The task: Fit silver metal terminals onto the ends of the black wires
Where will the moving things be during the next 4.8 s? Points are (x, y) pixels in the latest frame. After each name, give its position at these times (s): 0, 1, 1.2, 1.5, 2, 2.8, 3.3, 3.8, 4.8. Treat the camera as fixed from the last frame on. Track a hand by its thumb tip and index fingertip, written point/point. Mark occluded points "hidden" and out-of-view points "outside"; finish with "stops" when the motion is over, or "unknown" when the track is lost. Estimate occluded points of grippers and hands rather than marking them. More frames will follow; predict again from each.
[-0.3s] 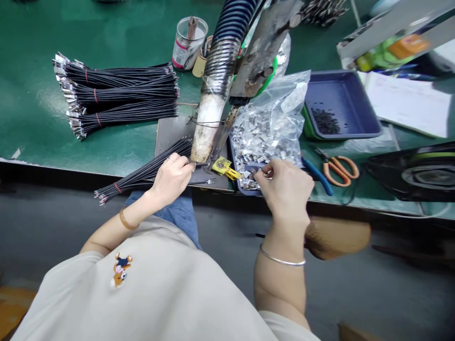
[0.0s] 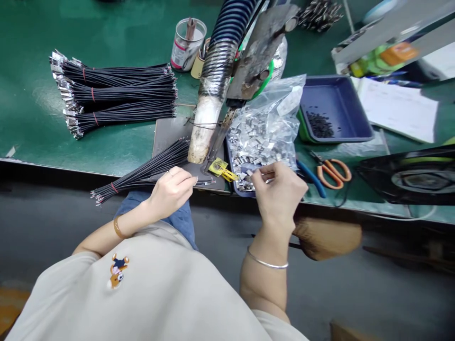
black wire with metal ends: (198, 184) (185, 187) (184, 188) (191, 192) (189, 191) (186, 179) (187, 176) stops
silver metal terminal: (250, 173) (204, 181) (204, 181) (204, 184) (203, 185) (206, 178) (203, 175) stops
left hand: (193, 182)/(196, 185) (203, 187)/(202, 189) (202, 187)/(201, 189) (200, 190)/(199, 196) (204, 194)/(198, 198) (209, 182)/(203, 185) (203, 178)/(203, 179) (203, 180)/(203, 183) (206, 177)/(204, 177)
right hand: (258, 173)/(259, 177) (206, 185)/(206, 185) (207, 185)/(206, 186) (208, 189)/(203, 189) (205, 189)/(204, 193) (212, 187)/(213, 190) (207, 185)/(209, 187) (207, 185)/(206, 189) (208, 181)/(208, 185)

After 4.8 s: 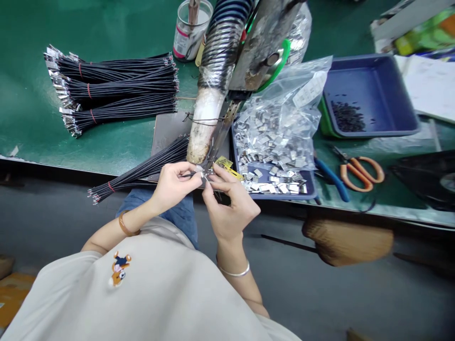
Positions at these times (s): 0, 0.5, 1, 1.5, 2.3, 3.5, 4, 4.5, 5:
black wire with metal ends: (186, 175) (186, 175) (186, 175) (186, 176) (186, 178) (185, 176) (184, 176) (186, 180) (181, 185)
thin silver solder wire: hidden hidden hidden hidden hidden (224, 154) (223, 156) (226, 164) (228, 172)
left hand: (205, 177)/(203, 177) (203, 180)/(203, 181) (204, 178)/(204, 178) (203, 180)/(203, 180) (203, 180)/(203, 182) (203, 180)/(202, 181) (202, 179)/(202, 181) (205, 184)/(203, 186) (207, 187)/(199, 198)
right hand: (207, 182)/(207, 186) (209, 181)/(208, 187) (208, 181)/(207, 187) (207, 180)/(207, 186) (208, 181)/(208, 186) (209, 184)/(208, 188) (209, 183)/(210, 190) (211, 185)/(208, 188) (215, 186)/(216, 188)

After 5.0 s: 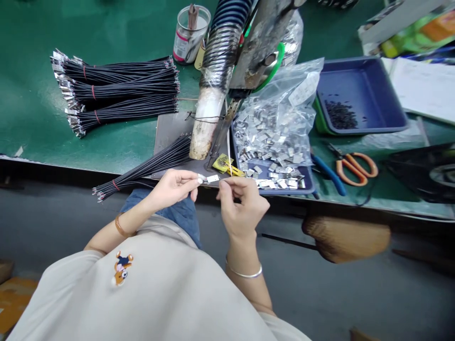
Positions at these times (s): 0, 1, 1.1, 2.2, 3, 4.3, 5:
black wire with metal ends: (185, 182) (186, 179) (186, 178) (189, 172) (192, 191) hidden hidden
black wire with metal ends: hidden hidden hidden hidden hidden (195, 183) (186, 178)
silver metal terminal: (209, 178) (207, 177) (206, 178) (205, 172) (208, 191) hidden hidden
silver metal terminal: hidden hidden hidden hidden hidden (251, 165) (223, 182)
thin silver solder wire: (230, 168) (218, 165) (218, 165) (226, 156) hidden hidden (222, 163)
left hand: (211, 182)/(203, 194) (207, 182)/(204, 187) (205, 181)/(202, 187) (207, 176)/(203, 180) (204, 196)/(199, 201) (199, 183)/(200, 183) (209, 182)/(202, 181)
right hand: (218, 182)/(219, 184) (217, 183)/(218, 179) (215, 184)/(219, 178) (213, 179)/(211, 184) (242, 194)/(248, 192) (251, 163)/(262, 172) (230, 183)/(232, 189)

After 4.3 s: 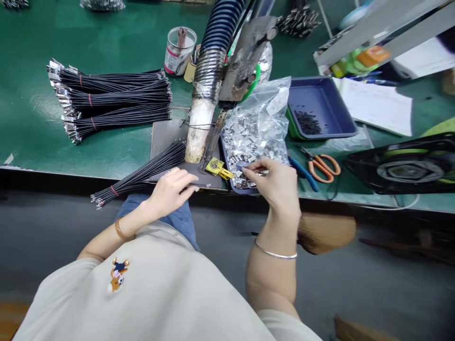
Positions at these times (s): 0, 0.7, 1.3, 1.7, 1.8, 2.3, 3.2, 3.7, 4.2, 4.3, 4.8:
black wire with metal ends: (192, 186) (183, 182) (187, 187) (183, 183) (182, 180) (183, 180) (186, 178) (187, 179) (187, 189) stops
silver metal terminal: (240, 168) (217, 184) (205, 181) (201, 180) (199, 180) (201, 178) (204, 176) (205, 178) (206, 184) stops
left hand: (196, 186)/(196, 186) (205, 184)/(199, 184) (204, 188)/(202, 192) (204, 184)/(197, 190) (205, 183)/(196, 186) (202, 181)/(197, 186) (201, 179)/(202, 181) (200, 181)/(202, 185) (200, 191)/(201, 193) stops
right hand: (240, 166)/(250, 174) (224, 184)/(226, 190) (206, 185)/(205, 186) (208, 186)/(206, 187) (213, 187)/(210, 186) (208, 187)/(209, 190) (207, 181)/(206, 185) (207, 185)/(207, 188) (214, 181)/(216, 185) (215, 184)/(213, 186) (206, 184)/(206, 190)

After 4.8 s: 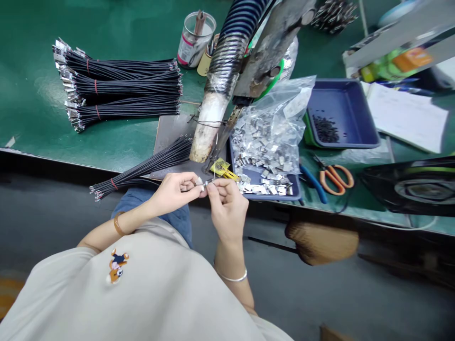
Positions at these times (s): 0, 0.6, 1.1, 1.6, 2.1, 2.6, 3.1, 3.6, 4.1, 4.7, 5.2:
black wire with metal ends: (187, 188) (187, 176) (187, 173) (186, 177) (187, 177) (187, 176) (190, 202) (181, 146) hidden hidden hidden
silver metal terminal: (205, 186) (204, 175) (204, 172) (204, 177) (205, 175) (204, 177) (204, 204) hidden hidden hidden hidden
silver metal terminal: hidden hidden hidden hidden hidden hidden hidden hidden (250, 178) (203, 179) (203, 178)
thin silver solder wire: (215, 171) (222, 160) (220, 162) (218, 165) (218, 165) (220, 163) hidden hidden hidden hidden hidden
left hand: (204, 190)/(198, 193) (206, 179)/(201, 182) (209, 176)/(202, 177) (206, 182)/(199, 186) (209, 179)/(200, 182) (206, 180)/(199, 182) (196, 206)/(198, 211) (184, 163)/(184, 167) (194, 180)/(197, 180) (204, 185)/(197, 187) (203, 186)/(197, 192)

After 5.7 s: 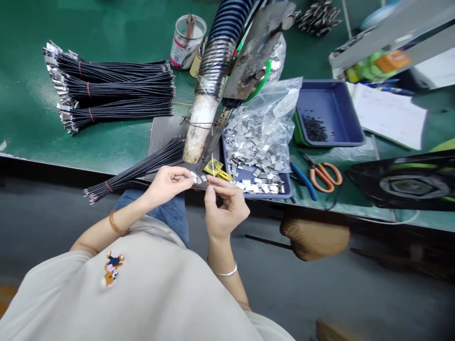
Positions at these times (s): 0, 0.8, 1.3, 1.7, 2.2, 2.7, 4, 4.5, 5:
black wire with metal ends: (178, 178) (182, 175) (182, 177) (183, 180) (182, 178) (185, 189) (181, 176) stops
silver metal terminal: (199, 178) (198, 174) (200, 174) (201, 178) (200, 175) (203, 186) (199, 176) stops
left hand: (201, 183)/(194, 186) (197, 176)/(196, 179) (196, 178)/(197, 181) (196, 182)/(198, 185) (196, 180)/(196, 184) (194, 191)/(197, 192) (197, 180)/(194, 185) stops
right hand: (207, 188)/(206, 191) (202, 184)/(200, 186) (202, 182)/(200, 184) (201, 187)/(201, 192) (202, 184)/(202, 189) (209, 179)/(211, 185) (222, 188)/(225, 183) (204, 180)/(202, 182) (205, 183)/(205, 188)

